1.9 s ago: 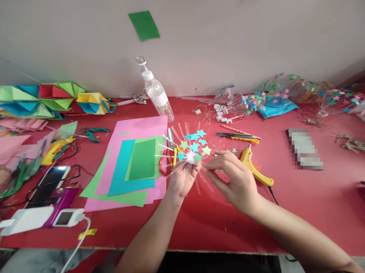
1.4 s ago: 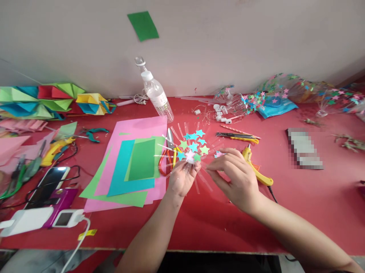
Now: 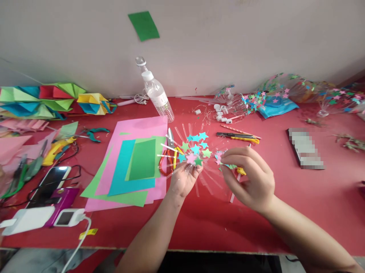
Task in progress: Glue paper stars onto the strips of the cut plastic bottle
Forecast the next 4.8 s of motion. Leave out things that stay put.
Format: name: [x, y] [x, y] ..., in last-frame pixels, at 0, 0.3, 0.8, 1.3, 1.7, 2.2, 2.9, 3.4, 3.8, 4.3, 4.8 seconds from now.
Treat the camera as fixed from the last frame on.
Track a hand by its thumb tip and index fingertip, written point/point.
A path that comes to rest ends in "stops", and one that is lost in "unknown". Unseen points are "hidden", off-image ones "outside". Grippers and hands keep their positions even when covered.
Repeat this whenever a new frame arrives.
yellow hot glue gun: [245, 171] [245, 171] [245, 171] [245, 171] [245, 171] [245, 171] [245, 171] [245, 171] [245, 171] [245, 171] [252, 167]
small green paper star: hidden hidden hidden hidden hidden hidden hidden hidden [232, 151] [223, 176] [214, 170]
right hand: [226, 167]/[220, 166] [216, 153]/[220, 136] [213, 151]/[209, 148] [214, 150]/[210, 151] [215, 148]/[212, 151] [214, 150]/[212, 148] [230, 150]/[228, 152] [222, 165]/[224, 164] [233, 152]/[231, 155] [226, 173]/[225, 177] [254, 173]/[253, 165]

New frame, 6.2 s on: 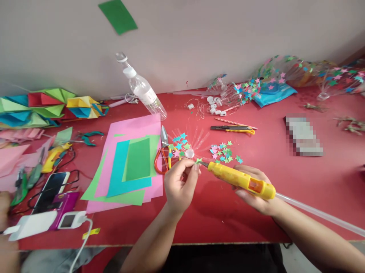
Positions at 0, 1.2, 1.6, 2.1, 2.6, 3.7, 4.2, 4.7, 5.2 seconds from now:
cut clear plastic bottle top with star-tipped strips: [188, 149] [188, 149] [188, 149] [188, 149] [188, 149] [189, 150] [192, 149] stops
yellow hot glue gun: [242, 180] [241, 181] [248, 168] [220, 199] [210, 188] stops
small green paper star: [198, 161] [199, 160] [201, 166] [173, 154] [194, 172] hidden [192, 165] [194, 164] [195, 162]
left hand: [196, 166]/[198, 172] [196, 165]/[198, 172] [194, 170]/[200, 170] [172, 159]/[172, 161] [191, 174]/[193, 180] [190, 165]/[189, 153] [193, 168]/[196, 158] [196, 167]/[198, 162] [196, 167]/[198, 161]
right hand: [236, 190]/[237, 193] [231, 189]/[241, 193] [236, 173]/[241, 176] [235, 194]/[217, 195] [213, 183]/[208, 183] [195, 159]/[193, 160] [197, 167]/[193, 166] [199, 165]/[195, 164] [201, 162]/[197, 161]

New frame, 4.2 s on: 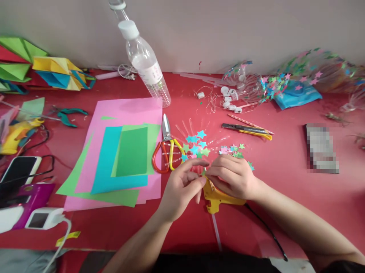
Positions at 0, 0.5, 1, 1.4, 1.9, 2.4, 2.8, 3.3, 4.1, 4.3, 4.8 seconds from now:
cut clear plastic bottle top with star-tipped strips: [200, 149] [203, 150] [203, 149] [203, 149] [204, 149] [204, 148] [202, 145] [203, 138] stops
small green paper star: [204, 173] [206, 172] [208, 169] [209, 169] [207, 168] [207, 166] hidden hidden hidden hidden hidden
left hand: [205, 177]/[208, 164] [208, 176]/[209, 168] [207, 175]/[211, 168] [208, 174]/[210, 169] [207, 170]/[208, 172] [206, 164]/[205, 170] [202, 156]/[201, 160] [210, 144]/[206, 151] [214, 142]/[208, 146] [213, 141]/[208, 146] [210, 141]/[206, 145]
right hand: [210, 176]/[207, 176] [214, 174]/[210, 174] [216, 170]/[213, 171] [215, 168]/[213, 169] [213, 166]/[213, 170] [213, 165]/[212, 169] [212, 163]/[208, 163] [212, 161]/[208, 159] [217, 161]/[213, 160] stops

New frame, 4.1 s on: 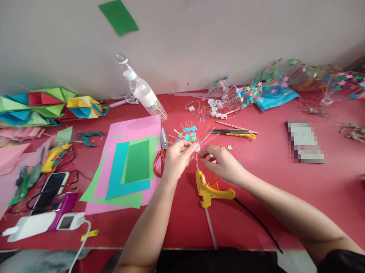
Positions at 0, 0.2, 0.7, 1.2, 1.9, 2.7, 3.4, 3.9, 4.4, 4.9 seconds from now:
left hand: [197, 144]/[194, 149] [197, 144]/[194, 148] [194, 144]/[192, 148] [191, 144]/[191, 148] [179, 148]/[176, 141] [190, 157]/[190, 145] [171, 150]/[164, 137] [171, 149]/[166, 138] [178, 149]/[170, 138] [169, 146]/[165, 139]
right hand: [203, 160]/[200, 160] [204, 160]/[200, 160] [204, 160]/[201, 160] [204, 160]/[201, 161] [206, 158]/[202, 161] [201, 159]/[196, 146] [220, 141]/[209, 133] [219, 144]/[212, 144] [227, 161]/[221, 159] [219, 147]/[210, 142]

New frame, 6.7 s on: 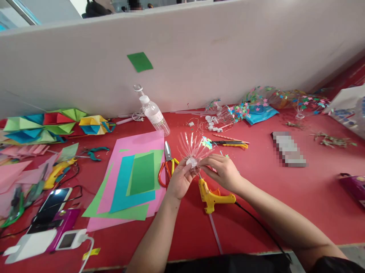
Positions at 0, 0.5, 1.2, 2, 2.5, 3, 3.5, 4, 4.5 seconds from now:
left hand: [192, 163]/[190, 157] [192, 165]/[190, 159] [194, 167]/[191, 162] [192, 168]/[189, 164] [194, 168]/[190, 166] [196, 170]/[190, 167] [192, 170]/[188, 169] [191, 169]/[186, 173] [190, 168]/[186, 169]
right hand: [202, 167]/[199, 167] [207, 170]/[203, 165] [208, 168]/[205, 165] [216, 177]/[210, 174] [207, 173]/[206, 172] [206, 170]/[204, 175] [203, 173]/[202, 175] [203, 173]/[203, 174] [213, 167]/[209, 168]

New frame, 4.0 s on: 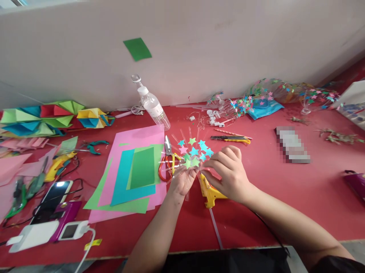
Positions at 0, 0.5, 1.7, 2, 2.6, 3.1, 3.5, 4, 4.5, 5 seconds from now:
cut clear plastic bottle top with star-tipped strips: [192, 157] [190, 156] [190, 153] [192, 152] [199, 155] [197, 153] [194, 150] [197, 151] [197, 154] [200, 153]
left hand: [192, 164]/[187, 167] [190, 162]/[186, 163] [193, 161]/[189, 158] [195, 161]/[195, 153] [199, 163]/[202, 157] [197, 162]/[198, 155] [196, 159]/[191, 156] [189, 167]/[183, 146] [183, 162]/[176, 142] [187, 153]/[182, 149]
right hand: [205, 168]/[205, 169] [215, 162]/[211, 163] [213, 144]/[209, 141] [220, 142]/[215, 145] [219, 145]/[215, 138] [219, 141]/[218, 134] [209, 148]/[207, 142] [213, 148]/[207, 148] [213, 144]/[213, 140] [209, 145]/[206, 142]

